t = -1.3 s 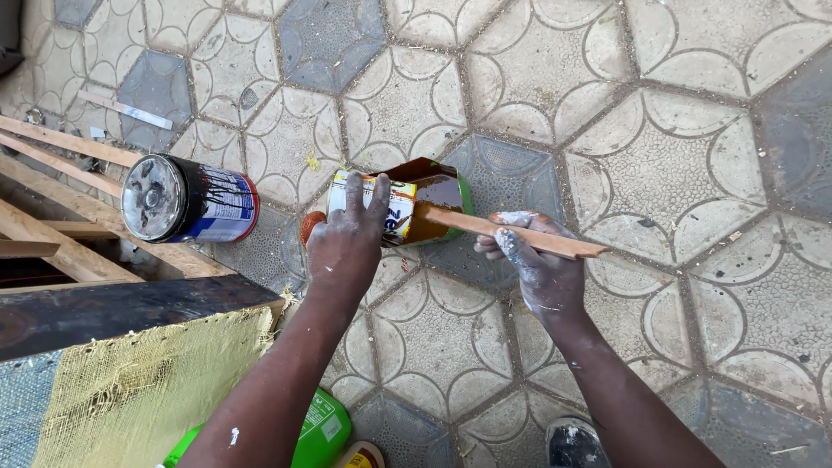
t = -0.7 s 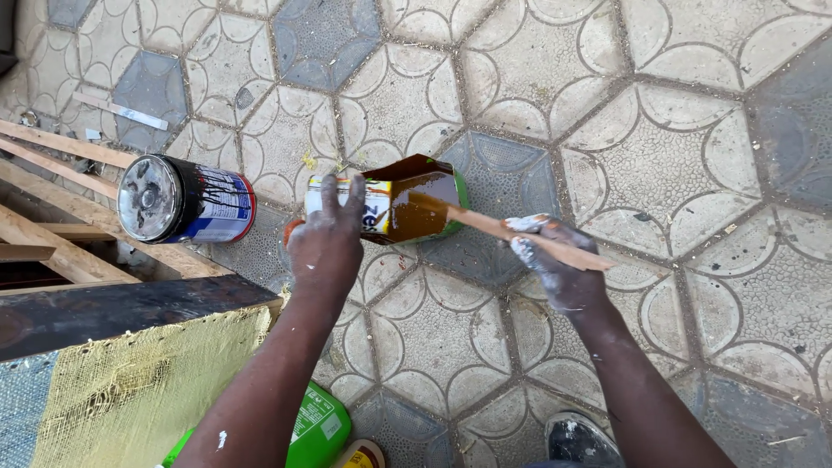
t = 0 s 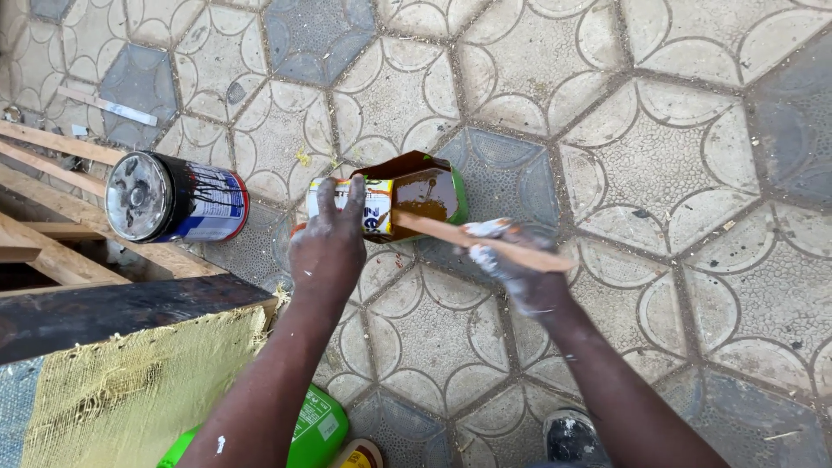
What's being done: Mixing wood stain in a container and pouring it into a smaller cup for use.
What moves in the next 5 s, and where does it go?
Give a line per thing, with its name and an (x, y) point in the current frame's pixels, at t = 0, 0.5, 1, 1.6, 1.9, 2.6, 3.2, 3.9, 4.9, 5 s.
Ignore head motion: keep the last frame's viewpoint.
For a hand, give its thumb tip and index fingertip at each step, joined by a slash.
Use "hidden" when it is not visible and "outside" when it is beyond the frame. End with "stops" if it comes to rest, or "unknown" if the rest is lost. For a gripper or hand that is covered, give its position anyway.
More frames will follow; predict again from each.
wooden stirring stick: (478, 242) (477, 258) (480, 247) (473, 254) (491, 261) (524, 249) (494, 249) (502, 254) (500, 247) (497, 247)
right hand: (471, 258)/(474, 230) (487, 276)/(474, 240) (478, 251)/(478, 241) (464, 282)/(469, 271) (478, 265)/(476, 260) (510, 259)/(516, 244) (489, 258)/(495, 254) (501, 259)/(501, 254) (500, 268)/(509, 254) (504, 256)/(497, 263)

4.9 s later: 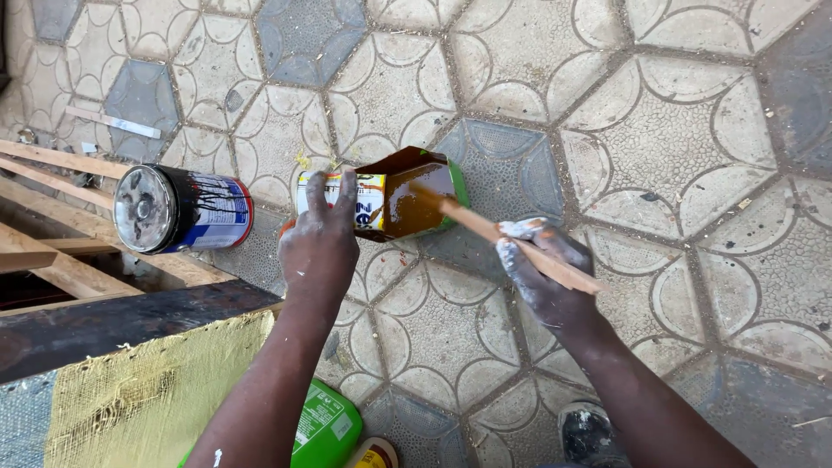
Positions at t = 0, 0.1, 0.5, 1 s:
wooden stirring stick: (502, 238) (498, 238) (485, 227) (499, 241)
left hand: (333, 222)/(346, 171) (332, 225)/(344, 173) (342, 226)/(348, 172) (350, 229)/(350, 175)
right hand: (502, 260)/(510, 245) (505, 247)/(498, 254) (485, 234)/(485, 217) (510, 249)/(506, 233)

